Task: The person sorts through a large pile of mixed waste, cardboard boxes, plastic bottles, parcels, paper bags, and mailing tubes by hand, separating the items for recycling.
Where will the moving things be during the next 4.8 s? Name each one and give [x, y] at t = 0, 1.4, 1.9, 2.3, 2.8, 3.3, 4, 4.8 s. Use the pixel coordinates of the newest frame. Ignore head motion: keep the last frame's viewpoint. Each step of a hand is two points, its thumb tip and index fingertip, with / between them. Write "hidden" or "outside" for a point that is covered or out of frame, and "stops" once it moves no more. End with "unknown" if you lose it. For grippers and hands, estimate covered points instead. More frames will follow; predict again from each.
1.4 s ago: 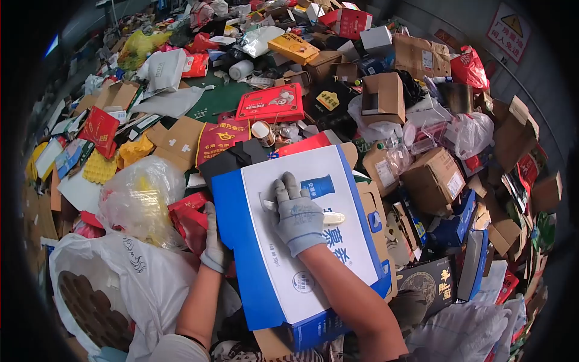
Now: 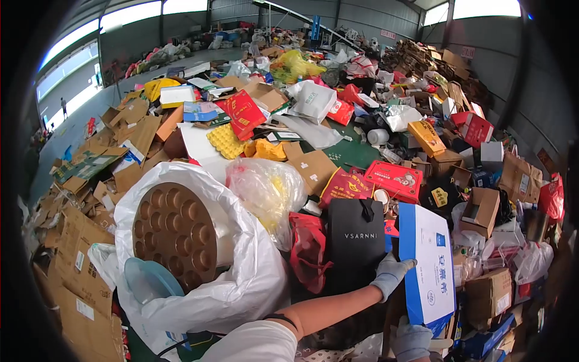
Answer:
blue and white flattened carton: [427, 264] [218, 119] stops
knife with cream handle: [438, 345] [457, 341] hidden hidden hidden hidden hidden [422, 355]
flattened brown box with black characters: hidden [456, 310] [477, 315] [480, 290] [455, 266] [255, 112] hidden hidden
left hand: [408, 259]/[403, 254] [465, 285]/[462, 290] [467, 284]/[463, 287] [466, 276]/[459, 279] [453, 262]/[452, 263] [249, 117]/[250, 117] [437, 224]/[440, 230] [459, 295]/[455, 302]
right hand: [393, 328]/[398, 323] [450, 321]/[457, 323] [484, 320]/[485, 321] [492, 313]/[492, 312] [472, 291]/[465, 289] [446, 288]/[439, 290] [463, 337]/[461, 337] [446, 350]/[443, 351]

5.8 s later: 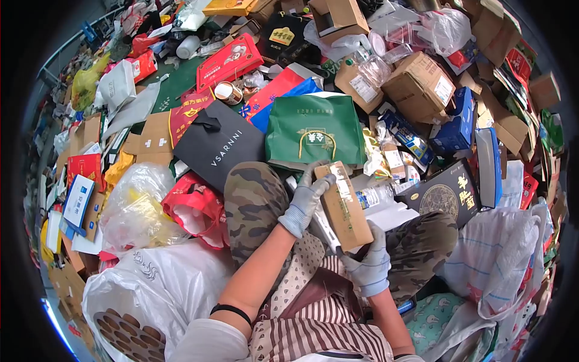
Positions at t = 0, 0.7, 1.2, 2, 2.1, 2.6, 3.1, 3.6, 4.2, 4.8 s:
knife with cream handle: [346, 257] [364, 276] [354, 258] [342, 237] [340, 237] [369, 322] [360, 313] [350, 309] [358, 279] [355, 279]
small brown box with red print: [344, 206] [340, 262] [337, 263] [334, 266] [334, 268] [332, 263] [325, 260] [334, 259] [336, 275] [337, 266]
left hand: [333, 180]/[332, 166] [345, 235]/[348, 220] [337, 230]/[340, 221] [331, 232]/[333, 224] [330, 233]/[332, 226] [328, 232]/[330, 226] [336, 245]/[323, 219] [316, 251]/[335, 223] [319, 264]/[335, 256] [331, 259]/[335, 250]
right hand: [341, 252]/[367, 225] [365, 255]/[357, 253] [352, 239]/[351, 239] [341, 238]/[344, 239] [340, 240]/[343, 240] [333, 284]/[336, 282] [326, 289]/[328, 298] [329, 299]/[324, 308] [355, 290]/[356, 279] [362, 281]/[364, 276]

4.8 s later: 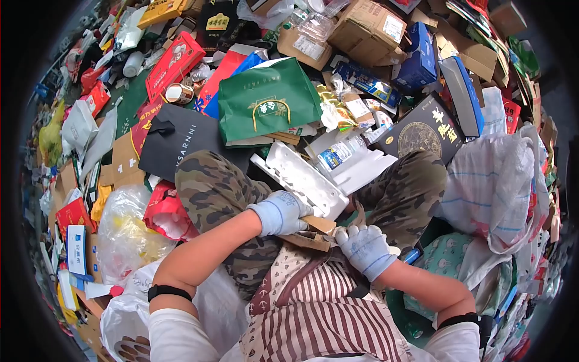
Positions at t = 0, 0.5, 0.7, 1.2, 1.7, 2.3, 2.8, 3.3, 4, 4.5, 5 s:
knife with cream handle: [338, 241] [335, 225] [333, 212] [372, 134] [325, 184] hidden hidden hidden hidden hidden hidden
small brown box with red print: [312, 232] [314, 225] [312, 216] [315, 203] [291, 147] [291, 165] [291, 164] [290, 166] [296, 138] [280, 144] [179, 186]
left hand: [305, 225]/[309, 214] [303, 227]/[297, 219] [300, 220]/[293, 213] [294, 188]/[293, 182] [268, 151]/[281, 150] [275, 176]/[285, 171] [275, 178]/[277, 171] [271, 174]/[273, 173] [304, 177]/[280, 161] [249, 166]/[217, 141] [136, 242]/[140, 219]
right hand: [347, 241]/[347, 235] [348, 219]/[346, 210] [344, 203]/[340, 192] [370, 141]/[369, 137] [316, 196]/[316, 187] [309, 199]/[310, 200] [310, 206]/[311, 205] [304, 210]/[309, 211] [319, 167]/[339, 160] [321, 188]/[331, 146] [231, 232]/[213, 203]

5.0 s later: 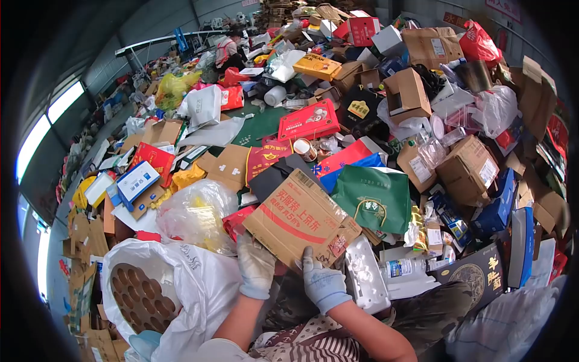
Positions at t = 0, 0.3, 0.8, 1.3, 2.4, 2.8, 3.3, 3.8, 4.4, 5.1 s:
knife with cream handle: hidden [314, 274] [454, 228] [421, 268] [419, 228] [417, 205] [436, 203] [441, 207] [448, 206] [451, 204]
small brown box with red print: [300, 224] [302, 222] [56, 273] hidden hidden hidden hidden hidden hidden hidden
small flattened cardboard box with white label: [433, 238] [433, 238] [436, 237] [439, 236] [446, 180] [379, 173] hidden hidden hidden hidden
green paper gift bag: [374, 197] [374, 197] [374, 197] [374, 197] [374, 197] [374, 197] [374, 197] [373, 194] [332, 128] [334, 151]
left hand: [245, 233]/[256, 223] [277, 224]/[274, 216] [69, 230]/[69, 229] [334, 133]/[343, 134] [411, 178]/[411, 182] [357, 169]/[355, 164] [111, 156]/[121, 148] [368, 202]/[374, 208] [335, 121]/[341, 124] [476, 183]/[485, 178]
right hand: [310, 274]/[312, 249] [310, 289]/[309, 263] [440, 212]/[436, 213] [432, 239]/[426, 249] [453, 210]/[454, 202] [416, 220]/[412, 200] [425, 196]/[422, 195] [433, 191]/[430, 192] [441, 191]/[437, 192] [444, 193]/[440, 195]

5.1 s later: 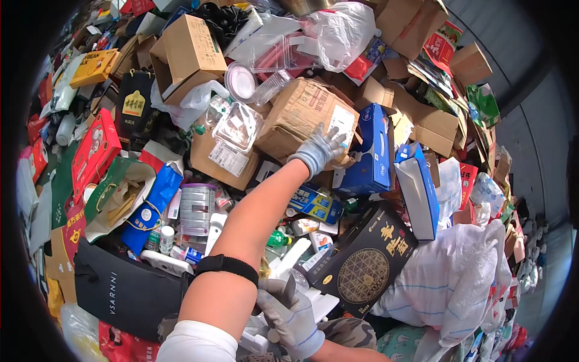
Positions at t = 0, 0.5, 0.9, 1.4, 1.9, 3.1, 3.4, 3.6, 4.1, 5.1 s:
knife with cream handle: [285, 303] [315, 316] [330, 280] [368, 250] hidden outside hidden hidden hidden hidden
large taped brown cardboard box: [306, 123] [286, 114] [276, 117] [239, 304] [234, 327] outside outside outside outside outside
left hand: [326, 161]/[341, 147] [299, 132]/[315, 116] [253, 157]/[248, 147] outside outside outside unknown
right hand: [262, 291]/[255, 284] [328, 269]/[314, 266] [308, 270]/[301, 265] [347, 259]/[347, 250] [267, 332]/[275, 307] unknown

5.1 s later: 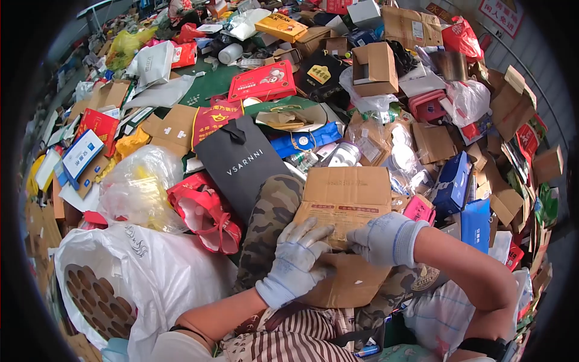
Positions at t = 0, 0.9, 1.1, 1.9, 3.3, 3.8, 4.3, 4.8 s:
large taped brown cardboard box: [344, 235] [347, 243] [349, 240] [341, 245] [353, 242] [353, 241] [351, 243] [363, 233]
left hand: [331, 268]/[327, 249] [350, 208]/[348, 198] [350, 208]/[348, 202] [348, 209]/[347, 202] [356, 238]/[347, 225] [330, 253]/[335, 240] [328, 270]/[328, 268] [350, 266]/[345, 243]
right hand: [362, 247]/[361, 241] [364, 212]/[365, 215] [364, 210]/[365, 214] [359, 210]/[361, 217] [343, 272]/[348, 268] [335, 286]/[340, 284] [340, 302]/[342, 297] [373, 277]/[368, 275]

